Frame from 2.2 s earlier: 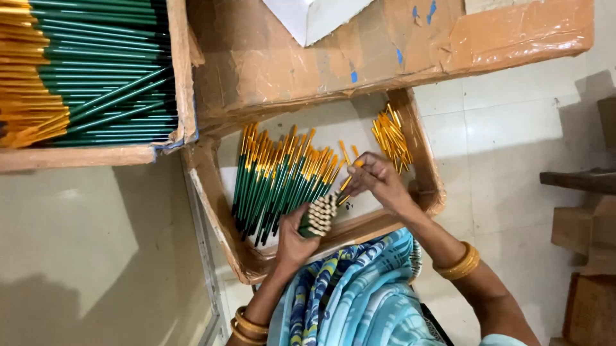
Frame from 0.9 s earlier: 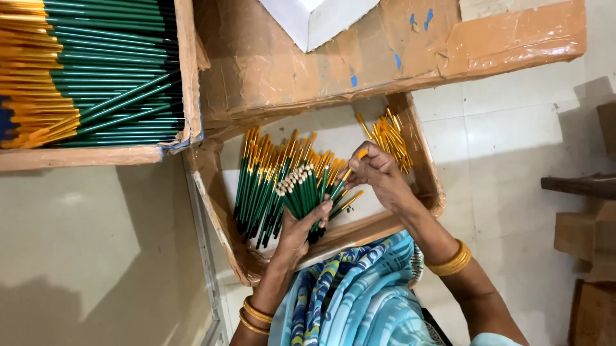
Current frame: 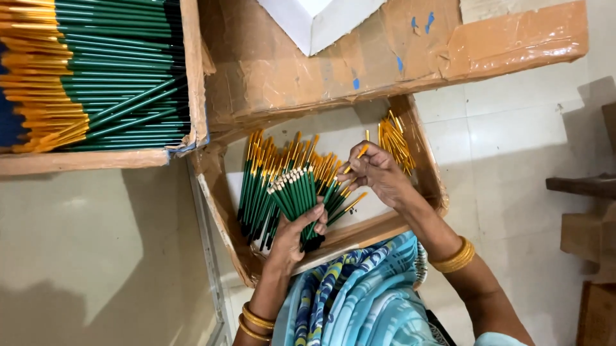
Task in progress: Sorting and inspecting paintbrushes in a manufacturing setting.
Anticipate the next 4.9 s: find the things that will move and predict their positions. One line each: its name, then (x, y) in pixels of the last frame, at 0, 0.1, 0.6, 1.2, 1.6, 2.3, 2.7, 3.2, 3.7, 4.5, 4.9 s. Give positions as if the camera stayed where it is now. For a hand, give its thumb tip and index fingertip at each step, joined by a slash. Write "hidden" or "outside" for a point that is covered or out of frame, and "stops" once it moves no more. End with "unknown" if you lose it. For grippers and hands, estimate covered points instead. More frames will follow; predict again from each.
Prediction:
bundle of green brush handles: (298, 197) (300, 198) (322, 212) (282, 206) (294, 198) (299, 202) (303, 214) (291, 199) (318, 217) (297, 196) (306, 203)
gold brush tip: (356, 159) (358, 160) (347, 175) hidden hidden hidden hidden hidden hidden hidden hidden
gold brush tip: (367, 137) (367, 137) (367, 137) (364, 133) (349, 164) (351, 176) hidden hidden hidden hidden hidden
gold brush tip: hidden hidden hidden hidden hidden hidden hidden (353, 157) (346, 176) hidden hidden
gold brush tip: hidden hidden hidden hidden hidden hidden hidden hidden hidden (357, 154) (345, 171)
left hand: (319, 210)/(320, 200) (323, 211)/(323, 201) (328, 220)/(321, 207) (305, 218)/(302, 204) (315, 210)/(316, 203) (325, 214)/(323, 206) (317, 220)/(309, 212) (314, 210)/(317, 201) (323, 221)/(321, 209) (319, 207)/(320, 201) (327, 207)/(324, 202)
right hand: (356, 159)/(354, 161) (356, 161)/(355, 162) (344, 176)/(344, 178) (366, 142)/(368, 137) (357, 159)/(353, 163) (353, 169)/(351, 174) (361, 138)/(374, 131) (352, 156)/(348, 157) (342, 175)/(340, 178) (355, 156)/(353, 158) (341, 175)/(342, 177)

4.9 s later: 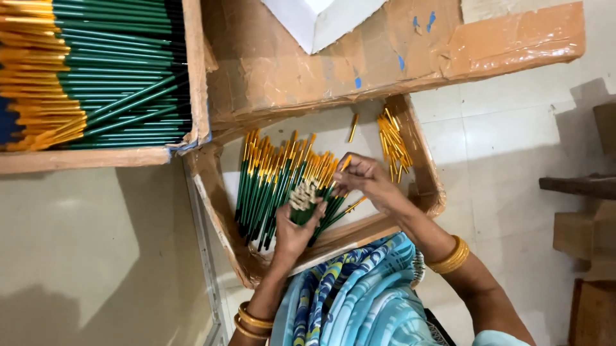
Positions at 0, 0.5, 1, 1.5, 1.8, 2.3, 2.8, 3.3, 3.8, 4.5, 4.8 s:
bundle of green brush handles: (303, 203) (289, 213) (293, 199) (307, 215) (281, 217) (278, 205) (290, 214) (276, 218) (291, 205) (294, 205) (315, 222)
gold brush tip: (353, 127) (344, 120) (349, 158) hidden hidden hidden hidden hidden hidden hidden hidden
gold brush tip: hidden hidden hidden hidden hidden (346, 148) (336, 174) hidden hidden hidden hidden
gold brush tip: hidden hidden hidden hidden hidden hidden hidden (347, 158) (350, 156) (352, 169) (344, 178)
left hand: (324, 207)/(321, 202) (307, 221)/(305, 215) (313, 210)/(316, 202) (314, 220)/(301, 206) (298, 226)/(297, 223) (302, 214)/(302, 205) (312, 217)/(313, 212) (293, 228)/(292, 227) (312, 217)/(314, 206) (318, 217)/(321, 207) (321, 223)/(318, 217)
right hand: (338, 175)/(339, 176) (355, 136)/(355, 127) (350, 157)/(344, 159) (346, 168)/(344, 169) (381, 141)/(378, 126) (346, 152)/(344, 149) (336, 172)/(334, 175) (345, 162)/(348, 158) (349, 162)/(354, 154) (353, 164)/(350, 170) (342, 175)/(342, 180)

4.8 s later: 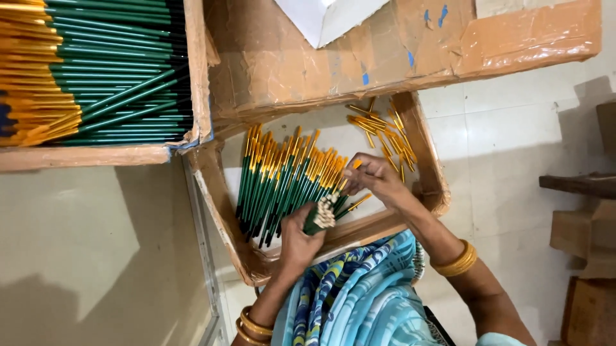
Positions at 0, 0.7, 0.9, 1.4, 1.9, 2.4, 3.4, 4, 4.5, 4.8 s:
bundle of green brush handles: (320, 217) (286, 199) (292, 193) (308, 212) (272, 206) (284, 203) (274, 206) (269, 208) (264, 203) (271, 199)
gold brush tip: hidden (359, 134) (355, 151) hidden hidden hidden hidden hidden hidden hidden
gold brush tip: hidden hidden hidden hidden (345, 142) (340, 160) hidden hidden hidden hidden
left hand: (325, 219)/(323, 213) (310, 206)/(309, 196) (315, 201)/(318, 193) (308, 218)/(303, 203) (298, 211)/(297, 201) (307, 210)/(310, 202) (293, 211)/(287, 203) (290, 212)/(282, 201) (288, 209)/(284, 195) (295, 206)/(298, 194)
right hand: (349, 171)/(348, 176) (356, 144)/(356, 139) (357, 152)/(354, 153) (325, 164)/(330, 164) (333, 148)/(334, 144) (340, 157)/(338, 161) (330, 125)/(340, 132) (330, 112)/(332, 105) (310, 119)/(310, 114) (327, 143)/(325, 142)

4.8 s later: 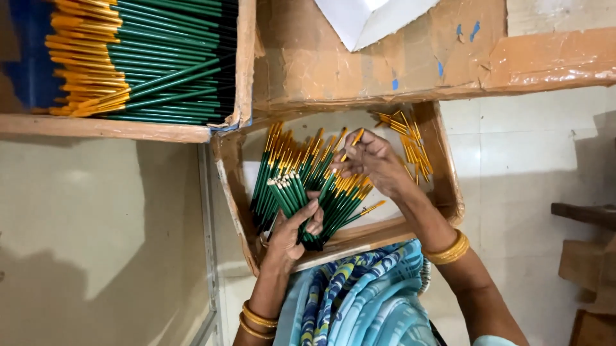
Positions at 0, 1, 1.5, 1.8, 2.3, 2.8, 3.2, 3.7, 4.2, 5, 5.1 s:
bundle of green brush handles: (291, 196) (282, 205) (306, 187) (321, 205) (287, 210) (311, 197) (326, 210) (308, 203) (321, 207) (298, 200) (302, 198)
gold brush tip: hidden hidden (364, 153) (354, 167) hidden hidden hidden hidden hidden hidden hidden
gold brush tip: hidden hidden hidden hidden hidden (373, 164) (361, 175) (359, 176) hidden hidden hidden
left hand: (314, 205)/(316, 195) (300, 213)/(301, 205) (326, 199)/(329, 191) (327, 212)/(322, 200) (306, 218)/(306, 206) (332, 209)/(336, 198) (337, 216)/(336, 207) (329, 215)/(331, 208) (334, 208)/(329, 204) (319, 211)/(319, 199) (322, 209)/(325, 199)
right hand: (351, 148)/(348, 146) (389, 119)/(389, 112) (361, 154)/(357, 157) (351, 167)/(350, 170) (394, 138)/(393, 134) (373, 163)/(367, 165) (357, 177)/(355, 180) (357, 180)/(354, 178) (345, 180)/(343, 183) (364, 151)/(364, 148) (363, 157)/(359, 157)

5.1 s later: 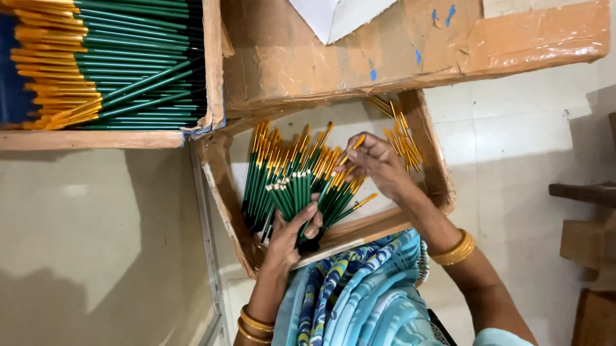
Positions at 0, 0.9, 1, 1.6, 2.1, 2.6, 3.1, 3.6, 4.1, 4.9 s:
bundle of green brush handles: (293, 196) (313, 214) (317, 214) (293, 194) (311, 202) (282, 200) (295, 197) (286, 213) (287, 199) (309, 217)
gold brush tip: (353, 149) (348, 167) hidden hidden hidden hidden hidden hidden hidden hidden
gold brush tip: hidden hidden hidden (357, 142) (348, 164) hidden hidden hidden hidden hidden
gold brush tip: hidden hidden hidden hidden hidden hidden hidden hidden (366, 137) (340, 183)
left hand: (314, 207)/(317, 196) (325, 211)/(323, 207) (320, 215)/(314, 207) (316, 204)/(318, 192) (324, 207)/(323, 195) (300, 209)/(300, 195) (324, 203)/(325, 193) (302, 214)/(302, 217) (313, 207)/(315, 194) (317, 218)/(314, 209)
right hand: (352, 151)/(349, 152) (344, 167)/(344, 169) (348, 160)/(349, 159) (354, 147)/(352, 146) (347, 164)/(346, 167) (380, 123)/(381, 119) (348, 162)/(346, 162) (391, 120)/(393, 117) (357, 139)/(361, 136) (347, 167)/(345, 166)

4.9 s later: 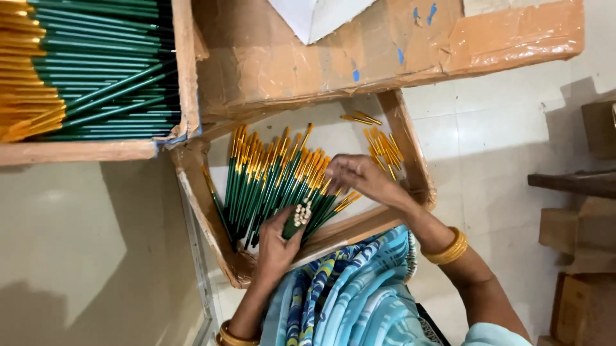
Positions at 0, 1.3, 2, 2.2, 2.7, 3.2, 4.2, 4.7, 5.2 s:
bundle of green brush handles: (297, 218) (297, 216) (285, 201) (286, 202) (303, 214) (279, 209) (327, 214) (261, 212) (273, 216)
gold brush tip: hidden hidden hidden hidden hidden hidden (351, 171) (341, 155) (324, 174)
left hand: (305, 219)/(302, 211) (301, 219)/(295, 206) (307, 209)/(309, 192) (310, 208)/(314, 196) (294, 217)/(302, 196) (293, 215)/(295, 204) (316, 223)/(321, 198) (280, 220)/(283, 218) (293, 228)/(299, 215)
right hand: (335, 166)/(333, 165) (337, 164)/(334, 162) (342, 152)/(338, 154) (347, 153)/(344, 157) (343, 170)/(342, 172) (380, 143)/(375, 132) (348, 178)/(351, 174) (345, 165)/(344, 157) (325, 174)/(322, 175)

